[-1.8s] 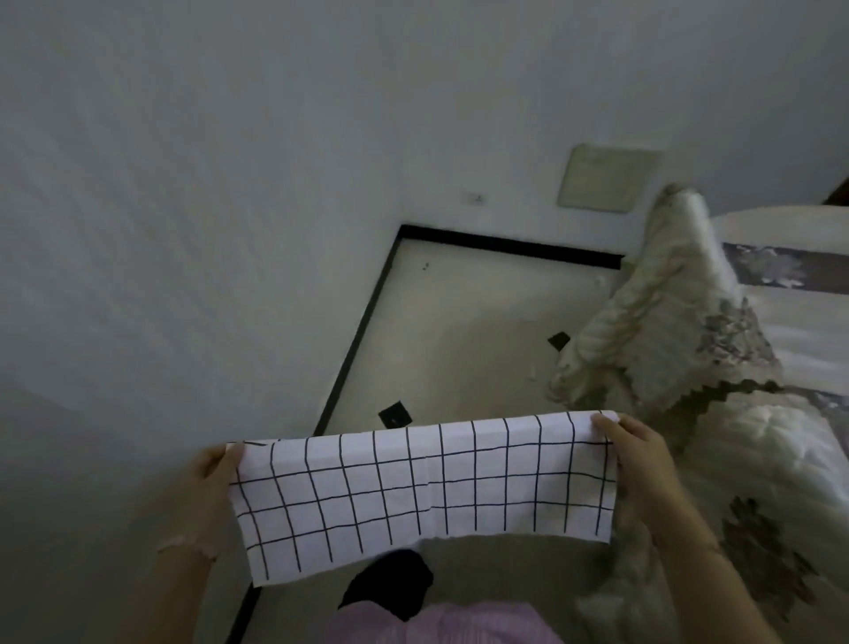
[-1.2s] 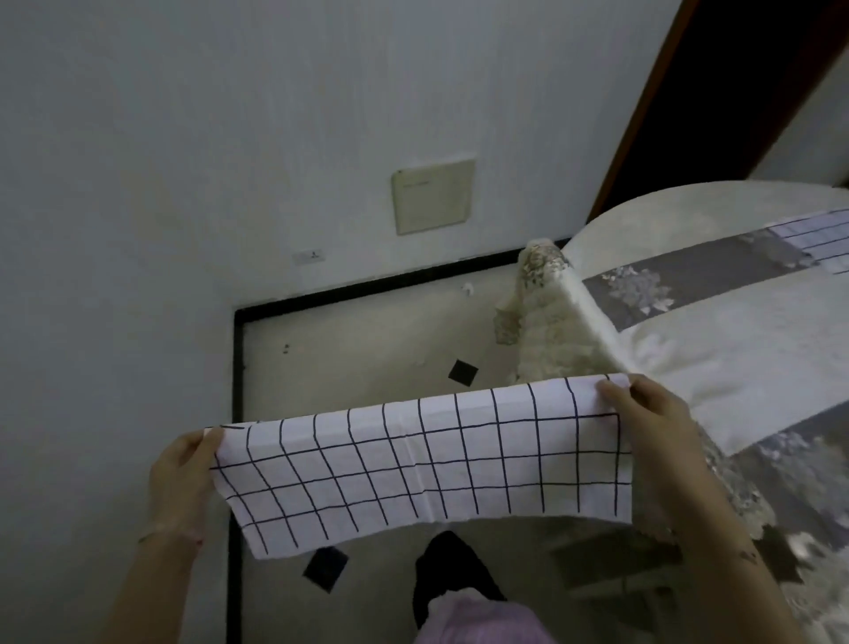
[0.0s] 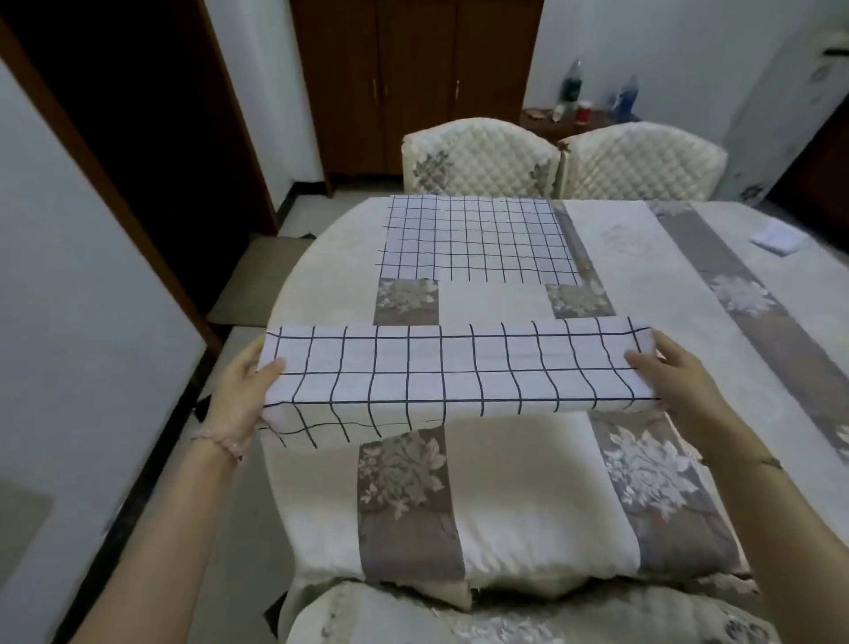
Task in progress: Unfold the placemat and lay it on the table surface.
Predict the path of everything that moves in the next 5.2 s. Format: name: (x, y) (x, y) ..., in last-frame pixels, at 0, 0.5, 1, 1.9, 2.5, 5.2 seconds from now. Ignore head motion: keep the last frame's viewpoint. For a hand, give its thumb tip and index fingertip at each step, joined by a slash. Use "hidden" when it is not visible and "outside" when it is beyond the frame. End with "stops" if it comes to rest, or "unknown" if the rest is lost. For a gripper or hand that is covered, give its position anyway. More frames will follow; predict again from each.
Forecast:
white grid-pattern placemat: (458, 376) (457, 422) (456, 420) (465, 425) (463, 427) hidden
left hand: (283, 359)/(279, 332) (321, 419)/(306, 405) (306, 438)/(320, 448) (322, 490)/(309, 483) (382, 456)/(363, 406) outside
right hand: (627, 354)/(615, 332) (596, 431)/(603, 413) (612, 461)/(609, 466) (627, 476)/(635, 473) (600, 497)/(599, 457) outside

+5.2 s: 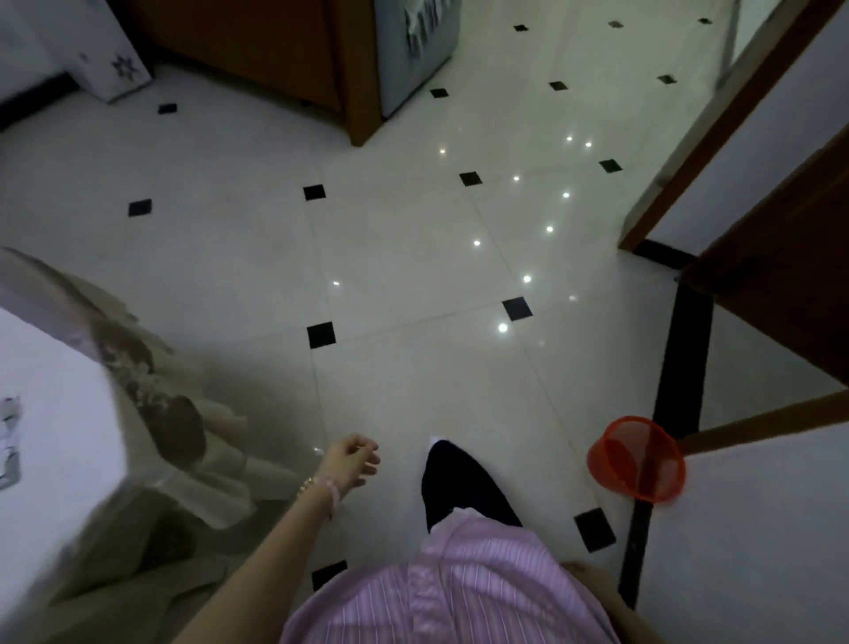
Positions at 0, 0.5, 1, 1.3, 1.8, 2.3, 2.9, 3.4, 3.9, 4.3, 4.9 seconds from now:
white grid-pattern placemat: (8, 442) (8, 442) (8, 442) (8, 442) (8, 442) outside outside outside outside outside outside
right hand: (577, 619)/(575, 631) (414, 265)/(409, 273) (326, 231)/(326, 226) (210, 220)/(210, 220) outside outside outside outside outside outside outside

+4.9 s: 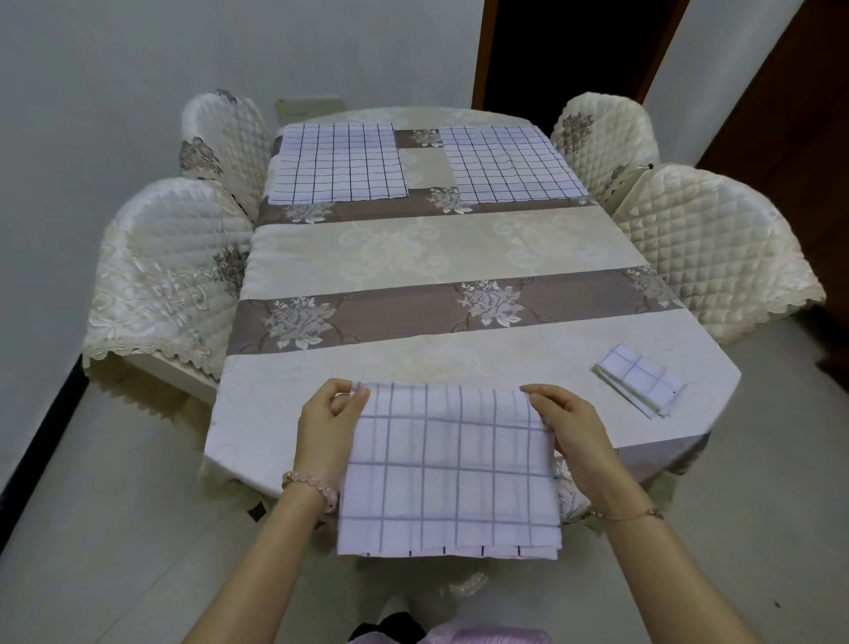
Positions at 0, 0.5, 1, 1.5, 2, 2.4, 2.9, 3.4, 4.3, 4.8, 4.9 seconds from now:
white grid-pattern placemat: (451, 470) (449, 478) (469, 454) (470, 496) (439, 421) (427, 434) (432, 442) (421, 426) (444, 410) (424, 426) (422, 432)
left hand: (365, 386)/(362, 403) (424, 418)/(421, 423) (405, 430)/(408, 438) (428, 389)/(425, 397) (310, 377)/(305, 382) (303, 362)/(289, 351) (409, 469)/(406, 427) (421, 453)/(406, 411) (377, 374)/(382, 381) (278, 377)/(282, 390) (278, 389)/(280, 400)
right hand: (529, 394)/(518, 386) (473, 406)/(472, 421) (510, 378)/(511, 358) (417, 408)/(422, 388) (531, 349)/(524, 355) (526, 346)/(519, 358) (546, 421)/(545, 418) (474, 485)/(484, 491) (569, 411)/(565, 418) (575, 392)/(573, 422) (571, 402)/(569, 418)

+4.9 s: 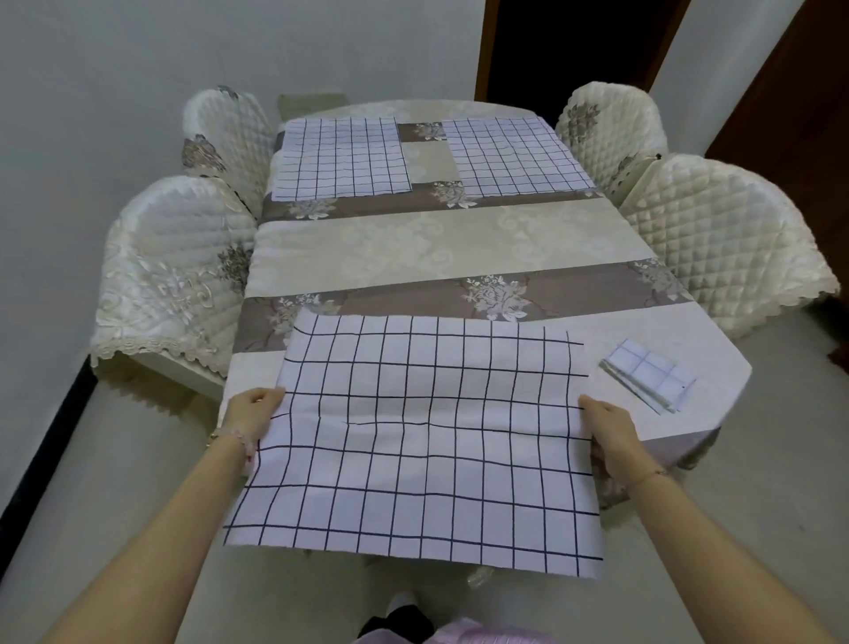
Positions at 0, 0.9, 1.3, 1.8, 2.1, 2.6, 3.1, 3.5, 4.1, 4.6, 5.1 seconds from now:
white grid-pattern placemat: (428, 429) (323, 495) (173, 541) outside (28, 327) (151, 149) (320, 148) (345, 244) (315, 280) (322, 280) (342, 229)
left hand: (284, 387)/(286, 398) (73, 534)/(85, 530) outside outside outside (50, 76)/(57, 77) (303, 69)/(319, 60) (360, 164)/(377, 162) (327, 213)/(332, 210) (359, 200)/(364, 206) (362, 143)/(369, 147)
right hand: (579, 397)/(577, 414) (483, 397)/(480, 412) (326, 371)/(320, 380) (170, 300)/(152, 300) (197, 257)/(180, 254) (283, 150)/(274, 139) (371, 201)/(393, 180) (363, 315)/(398, 334) (323, 362)/(330, 366) (378, 336)/(381, 354) (382, 298)/(387, 315)

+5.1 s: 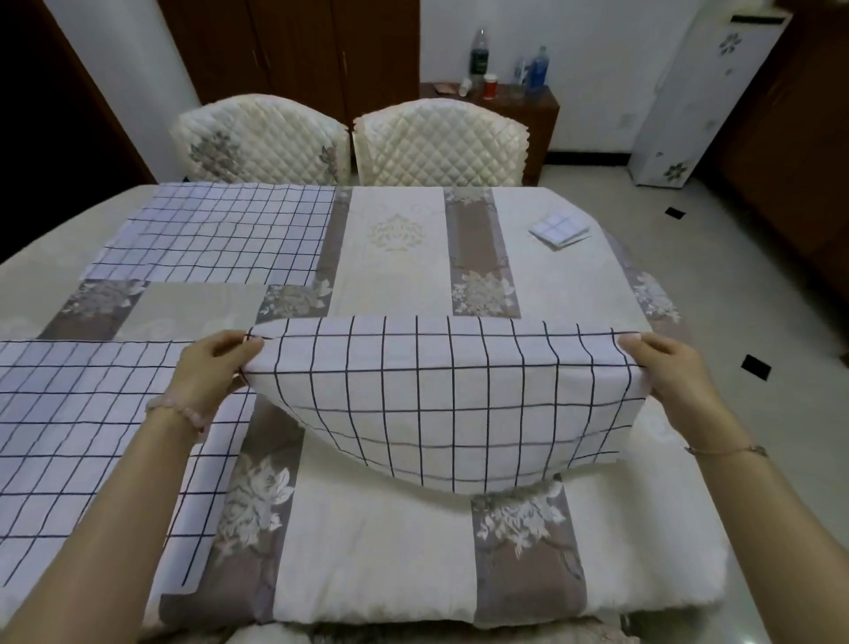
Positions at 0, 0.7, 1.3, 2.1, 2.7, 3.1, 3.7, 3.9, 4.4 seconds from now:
white grid-pattern placemat: (448, 396) (444, 474) (451, 422) (451, 429) (446, 432) (443, 435) (445, 437) (446, 441) (447, 448)
left hand: (262, 342)/(266, 337) (286, 448)/(279, 445) (305, 381)/(297, 382) (294, 473)/(294, 478) (316, 469)/(325, 460) (279, 496)/(278, 489) (271, 504)/(263, 516) (283, 496)/(283, 478) (336, 525)/(331, 470)
right hand: (618, 338)/(613, 347) (585, 432)/(582, 436) (587, 385)/(587, 391) (488, 460)/(482, 433) (479, 474)/(473, 442) (480, 476)/(474, 443) (479, 476)/(473, 443) (498, 474)/(494, 440) (563, 529)/(558, 480)

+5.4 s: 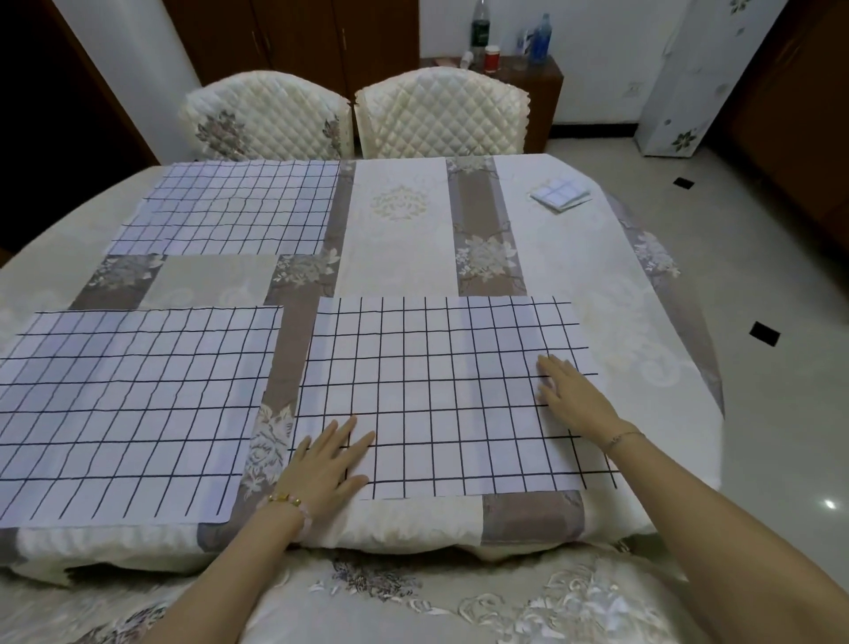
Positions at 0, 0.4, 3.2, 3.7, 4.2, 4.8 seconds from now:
folded white grid-pattern placemat: (560, 194) (560, 194) (560, 194) (561, 196) (566, 188) (600, 189)
left hand: (367, 472)/(368, 425) (459, 444)/(466, 437) unknown
right hand: (542, 384)/(540, 359) (689, 496)/(679, 485) (639, 188)/(640, 192) (564, 178)/(544, 178) (563, 177)/(568, 179) (599, 179)/(582, 179)

